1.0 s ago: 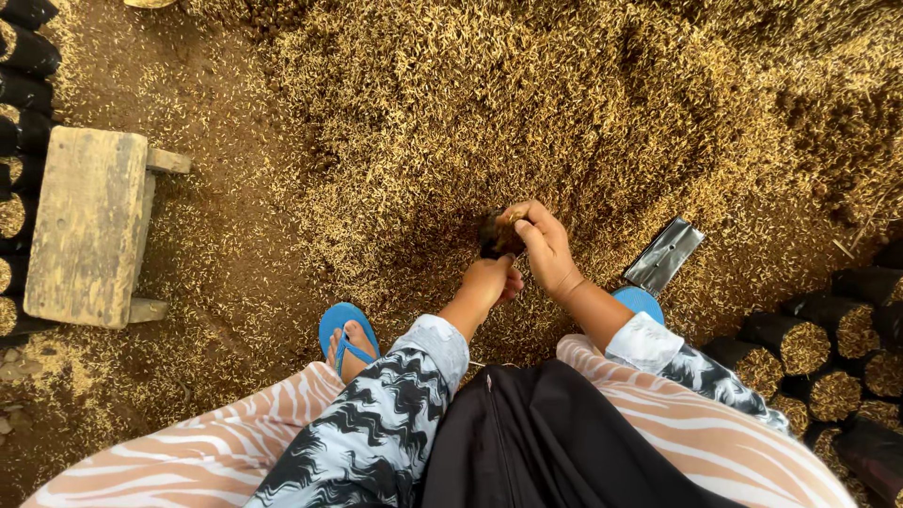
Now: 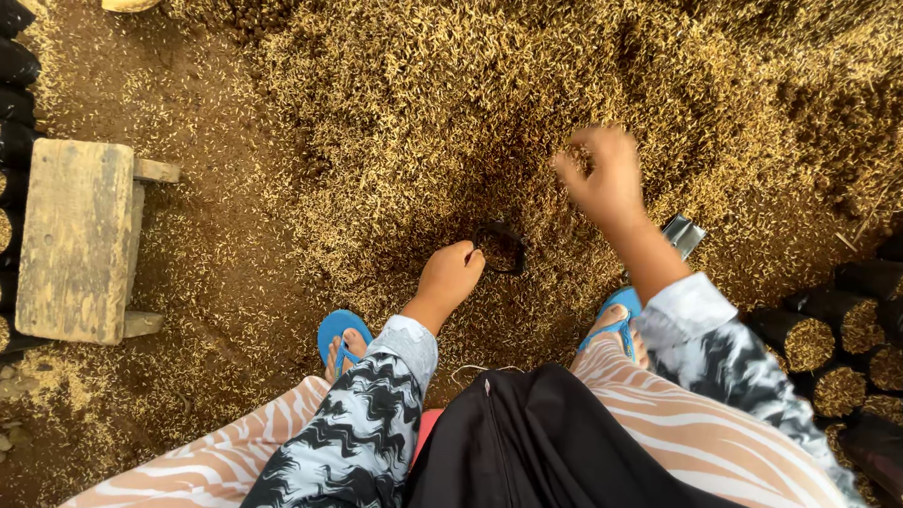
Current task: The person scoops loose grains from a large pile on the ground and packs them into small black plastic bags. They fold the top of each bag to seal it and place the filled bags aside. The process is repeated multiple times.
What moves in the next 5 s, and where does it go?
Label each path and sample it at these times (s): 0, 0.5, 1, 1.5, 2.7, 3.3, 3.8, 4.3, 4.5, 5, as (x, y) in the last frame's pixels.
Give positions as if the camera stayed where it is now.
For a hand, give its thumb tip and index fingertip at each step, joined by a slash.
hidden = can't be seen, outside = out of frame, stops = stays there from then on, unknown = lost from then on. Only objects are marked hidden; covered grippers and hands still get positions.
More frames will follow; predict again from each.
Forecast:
small black plastic bag: (498, 248) (493, 245) (492, 245) (489, 244) (497, 240) (492, 239) (496, 228) (500, 232) (502, 235) (518, 224)
left hand: (482, 254)/(471, 266) (486, 253)/(468, 267) (483, 258)/(475, 261) (481, 259)/(474, 264) (488, 226)/(477, 221) (479, 254)/(468, 268) (479, 246)/(474, 254) (489, 237)/(489, 238) (489, 239)/(489, 243) (500, 216)/(492, 206)
right hand: (560, 161)/(573, 142) (599, 128)/(612, 85) (502, 240)/(502, 221) (517, 289)/(490, 251) (567, 199)/(563, 176) (503, 233)/(487, 217) (495, 187)/(480, 165) (517, 282)/(502, 231) (516, 282)/(500, 233) (581, 230)/(614, 199)

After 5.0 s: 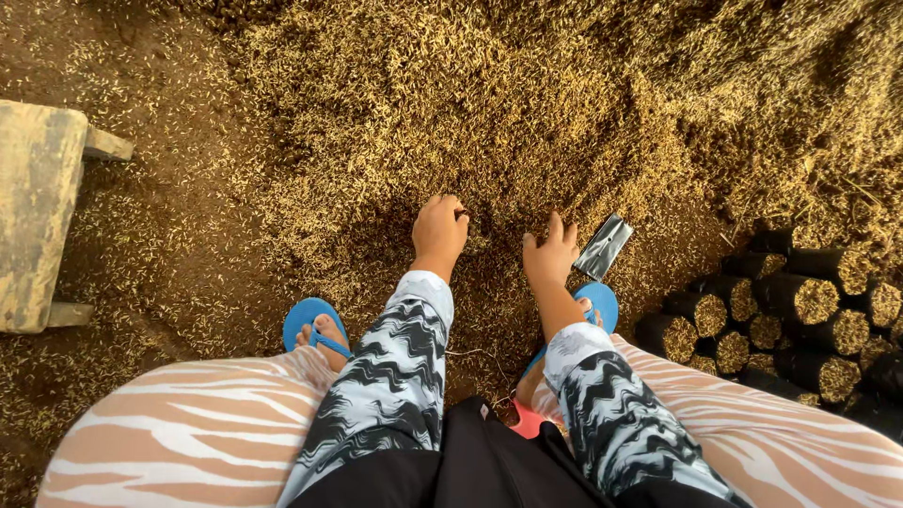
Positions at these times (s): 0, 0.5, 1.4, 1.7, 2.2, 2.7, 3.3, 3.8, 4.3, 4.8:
small black plastic bag: (481, 226) (476, 235) (462, 231) (457, 234) (471, 232) (474, 233) (465, 232) (458, 231) (475, 231) (468, 231)
left hand: (466, 218)/(458, 210) (455, 223)/(443, 234) (450, 241)/(447, 246) (454, 239)/(445, 239) (460, 217)/(454, 214) (452, 216)/(446, 220) (449, 236)/(442, 244) (449, 235)/(442, 240) (465, 218)/(457, 213) (466, 234)/(445, 218)
right hand: (528, 236)/(554, 210) (515, 231)/(515, 216) (478, 271)/(460, 227) (480, 249)/(464, 225) (483, 212)/(484, 206) (519, 249)/(516, 235) (478, 234)/(470, 209) (474, 265)/(463, 223) (483, 218)/(485, 218) (475, 232)/(493, 225)

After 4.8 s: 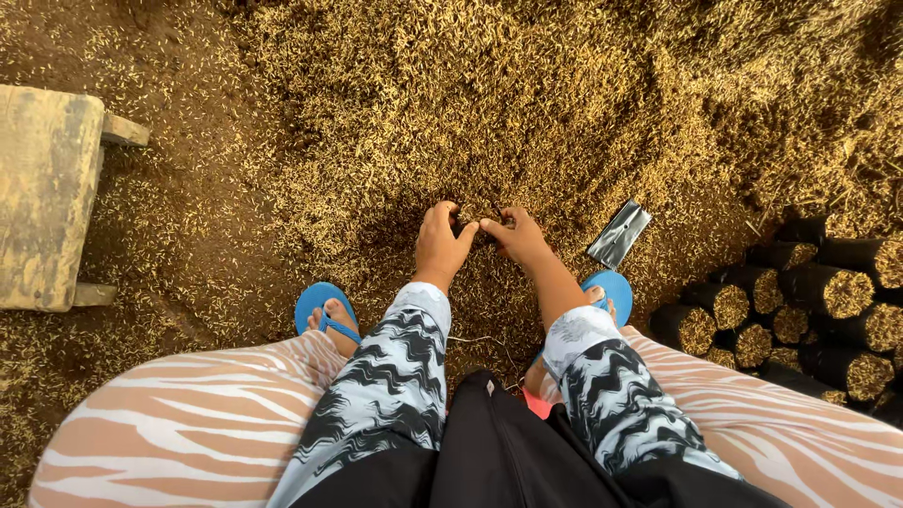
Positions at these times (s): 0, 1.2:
small black plastic bag: (477, 222) (785, 140)
left hand: (474, 225)/(454, 209) (670, 208)/(676, 222)
right hand: (484, 223)/(502, 216) (786, 168)/(811, 98)

